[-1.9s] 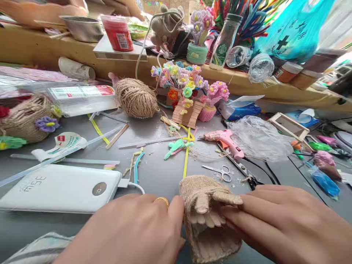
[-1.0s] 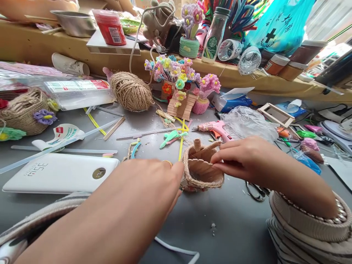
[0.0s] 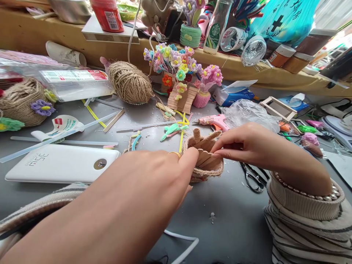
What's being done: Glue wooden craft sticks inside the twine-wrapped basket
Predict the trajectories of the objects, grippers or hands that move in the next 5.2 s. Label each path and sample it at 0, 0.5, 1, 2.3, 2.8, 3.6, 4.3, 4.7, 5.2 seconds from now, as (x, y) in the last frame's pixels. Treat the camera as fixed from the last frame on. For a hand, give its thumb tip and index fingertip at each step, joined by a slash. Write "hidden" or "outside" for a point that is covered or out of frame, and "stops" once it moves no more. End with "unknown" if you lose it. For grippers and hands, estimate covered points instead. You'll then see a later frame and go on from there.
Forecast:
twine-wrapped basket: (205, 157) (205, 155) (215, 161) (203, 161) (203, 159) stops
wooden craft stick: hidden (211, 149) (248, 123) (219, 149) (226, 140) (205, 153) (206, 150) (204, 152) (204, 155)
left hand: (181, 186)/(187, 177) (197, 162)/(199, 179) (219, 146)/(226, 129) (217, 136)/(212, 129) (201, 140)/(200, 145) (193, 152)/(200, 154) (188, 151)/(197, 156) (189, 152)/(200, 157) (188, 155)/(197, 157)
right hand: (216, 152)/(214, 160) (221, 144)/(220, 147) (265, 114)/(271, 126) (230, 137)/(229, 138) (239, 130)/(238, 131) (210, 151)/(211, 154) (218, 149)/(215, 150) (212, 150)/(211, 153) (210, 152)/(213, 159)

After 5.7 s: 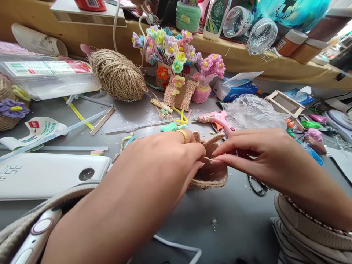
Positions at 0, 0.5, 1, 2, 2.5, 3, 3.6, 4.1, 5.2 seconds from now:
left hand: (207, 164)/(204, 165) (203, 162)/(203, 161) (200, 162)/(200, 164) (207, 160)/(207, 161) (215, 161)/(206, 162) (194, 162)/(197, 164) (186, 165)/(203, 167) (193, 160)/(203, 166) (201, 171)/(203, 156)
right hand: (218, 156)/(217, 164) (222, 152)/(217, 159) (218, 153)/(212, 157) (222, 156)/(216, 164) (220, 158)/(213, 163) (219, 158)/(212, 163) (219, 159)/(209, 164) (221, 158)/(211, 164) (218, 158)/(211, 163)

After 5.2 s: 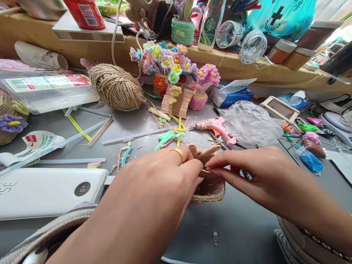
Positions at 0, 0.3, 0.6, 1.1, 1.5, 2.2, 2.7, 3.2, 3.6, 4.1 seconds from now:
left hand: (198, 185)/(201, 167) (200, 185)/(202, 168) (197, 179)/(201, 174) (196, 183)/(200, 173) (197, 182)/(201, 171) (196, 187)/(206, 176) (197, 184)/(205, 177) (197, 184)/(204, 173) stops
right hand: (216, 170)/(209, 175) (216, 170)/(208, 174) (215, 169)/(207, 176) (216, 170)/(206, 176) (218, 170)/(207, 176) (221, 175)/(210, 181) (220, 175)/(210, 186) (219, 171)/(209, 183) (221, 170)/(219, 186) (222, 170)/(207, 177)

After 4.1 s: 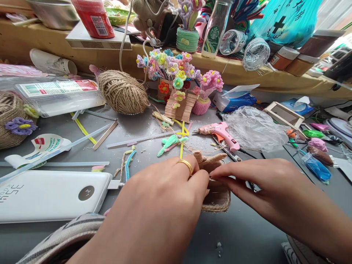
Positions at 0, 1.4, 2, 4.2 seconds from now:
wooden craft stick: (212, 183) (212, 180) (211, 182) (239, 161)
left hand: (202, 194)/(209, 180) (202, 193)/(202, 177) (203, 195)/(202, 175) (201, 167)/(202, 167)
right hand: (227, 177)/(212, 184) (227, 179)/(213, 182) (227, 180)/(213, 183) (275, 162)/(279, 156)

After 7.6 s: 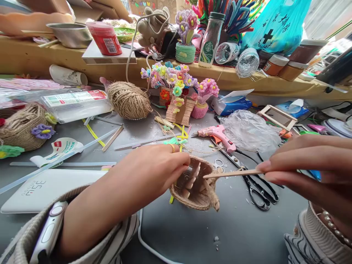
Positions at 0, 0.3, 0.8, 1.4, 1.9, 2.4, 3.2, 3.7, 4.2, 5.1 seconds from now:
twine-wrapped basket: (194, 184) (194, 186) (196, 186) (196, 185) (197, 181) (200, 175) (200, 174) (200, 174) (200, 174) (203, 181)
wooden craft stick: hidden (224, 177) (209, 186) (206, 180) (206, 168) (206, 155) (211, 154) (214, 140) (226, 134) (225, 166)
left hand: (181, 168)/(181, 172) (182, 171)/(185, 175) (179, 173)/(184, 176) (178, 171)/(181, 174) (180, 166)/(189, 166) (190, 176)/(205, 164) (196, 157)/(198, 170) unknown

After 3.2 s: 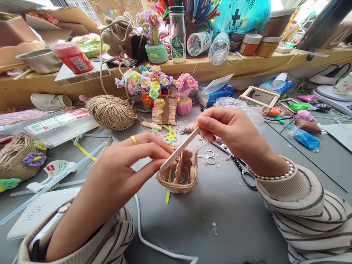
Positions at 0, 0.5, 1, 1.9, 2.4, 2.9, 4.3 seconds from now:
twine-wrapped basket: (178, 170) (178, 170) (178, 170) (178, 177) (166, 173) (166, 173) (168, 181)
wooden craft stick: (180, 150) (181, 136) (193, 128) (185, 160) (189, 143) (187, 129) (188, 149)
right hand: (196, 121)/(197, 131) (202, 112)/(204, 122) (212, 105)/(214, 110) (195, 156)/(192, 156) (209, 129)/(206, 123) (211, 125)/(210, 117) (217, 139)/(209, 133)

